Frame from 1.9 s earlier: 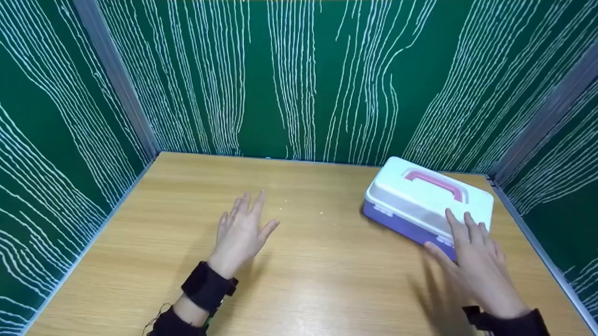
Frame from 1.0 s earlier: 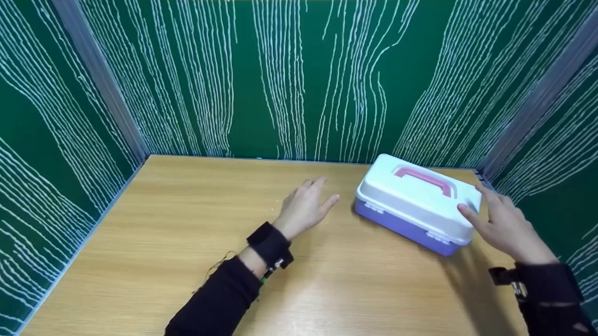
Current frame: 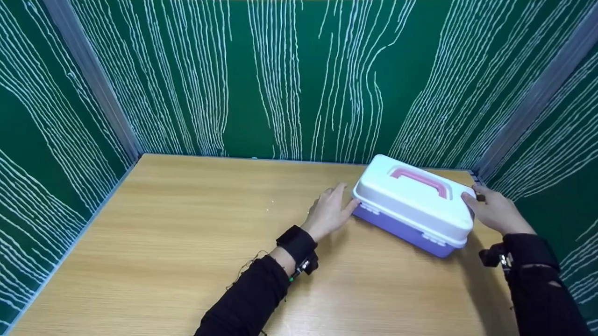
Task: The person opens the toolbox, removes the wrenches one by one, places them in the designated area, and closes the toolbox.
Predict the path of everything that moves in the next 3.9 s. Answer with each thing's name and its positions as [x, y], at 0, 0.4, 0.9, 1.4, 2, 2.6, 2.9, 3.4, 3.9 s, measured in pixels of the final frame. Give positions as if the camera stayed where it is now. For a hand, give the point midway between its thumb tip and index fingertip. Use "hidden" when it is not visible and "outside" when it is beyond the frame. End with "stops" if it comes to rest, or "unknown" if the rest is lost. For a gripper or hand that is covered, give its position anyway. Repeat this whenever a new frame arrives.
white and purple toolbox with pink handle: [412, 205] [412, 205] [412, 206] [391, 206] [375, 207] [360, 214] [353, 219] [344, 226] [332, 231]
left hand: [364, 189] [362, 190] [361, 190] [354, 189] [338, 185] [321, 188] [314, 191] [302, 191] [292, 189]
right hand: [481, 186] [480, 187] [479, 188] [453, 185] [437, 189] [422, 199] [417, 206] [406, 220] [392, 239]

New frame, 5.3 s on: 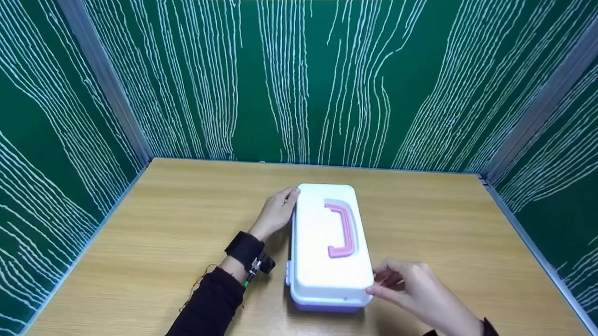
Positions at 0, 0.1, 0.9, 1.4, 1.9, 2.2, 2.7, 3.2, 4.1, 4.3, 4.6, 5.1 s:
left hand: [310, 186] [309, 186] [332, 260] [332, 273] [331, 269] [331, 269] [331, 269] [331, 269] [331, 270] [331, 270] [334, 270] [351, 271]
right hand: [380, 279] [382, 268] [375, 234] [371, 236] [371, 233] [371, 233] [371, 234] [372, 233] [377, 226] [378, 225] [381, 225] [390, 227]

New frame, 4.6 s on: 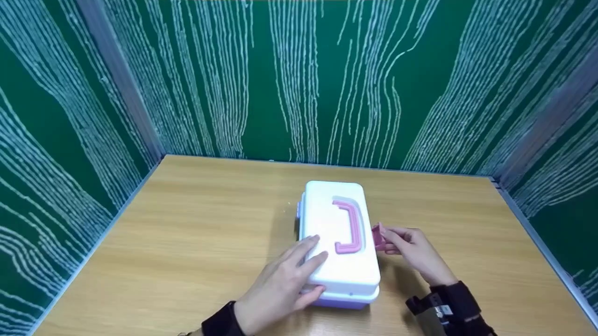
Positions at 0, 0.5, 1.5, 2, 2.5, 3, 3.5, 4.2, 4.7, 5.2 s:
white and purple toolbox with pink handle: [337, 245] [337, 246] [336, 246] [336, 246] [336, 246] [336, 246] [337, 245] [346, 244] [352, 241] [352, 241]
left hand: [340, 270] [357, 271] [357, 272] [356, 271] [339, 247] [319, 236] [320, 238] [331, 236] stops
right hand: [388, 227] [398, 229] [386, 247] [382, 249] [384, 240] [383, 244] [383, 243] [393, 241] [398, 237] [398, 233]

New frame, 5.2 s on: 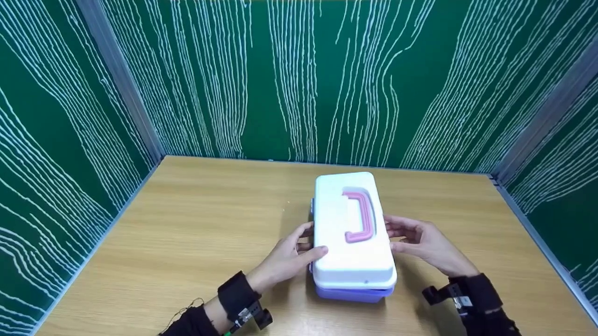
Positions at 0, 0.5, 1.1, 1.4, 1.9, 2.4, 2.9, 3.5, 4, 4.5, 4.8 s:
left hand: [333, 232] [329, 228] [375, 250] [393, 255] [388, 250] [392, 251] [388, 250] [374, 247] [362, 242] [348, 237] [337, 235]
right hand: [398, 230] [396, 223] [394, 216] [394, 215] [394, 216] [394, 222] stops

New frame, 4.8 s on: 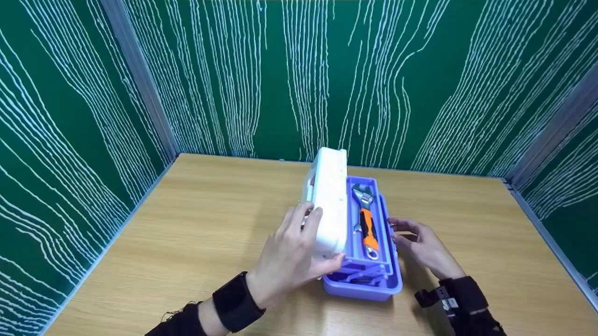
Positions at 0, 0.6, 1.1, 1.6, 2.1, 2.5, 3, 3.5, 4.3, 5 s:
white and purple toolbox with pink handle: [350, 231] [346, 231] [341, 231] [335, 233] [331, 233] stops
left hand: [345, 231] [326, 229] [311, 227] [290, 231] [276, 237] [270, 244] [270, 254] [270, 261] [256, 247] [286, 203]
right hand: [402, 225] [403, 225] [402, 224] [401, 224] [400, 225] [401, 224] [401, 225] [402, 224] [402, 224] [384, 227]

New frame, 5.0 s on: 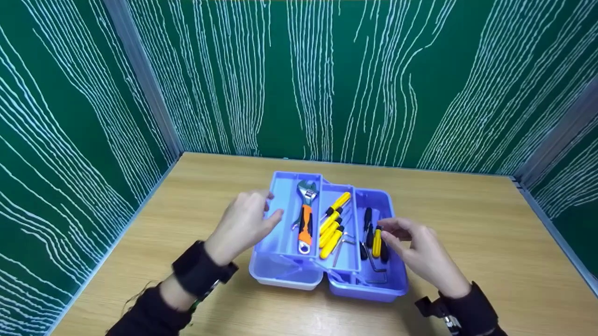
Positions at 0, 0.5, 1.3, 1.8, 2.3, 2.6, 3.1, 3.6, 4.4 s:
adjustable wrench with orange and black handle: [306, 217] [306, 217] [306, 217] [306, 217] [304, 218] [302, 218] [302, 216] [297, 214] [294, 210]
left hand: [291, 203] [312, 192] [322, 191] [325, 191] [326, 193] [325, 192] [327, 189] [322, 187] [316, 181]
right hand: [391, 228] [373, 237] [350, 250] [336, 255] [330, 250] [327, 247] [325, 237] [330, 234] [341, 232]

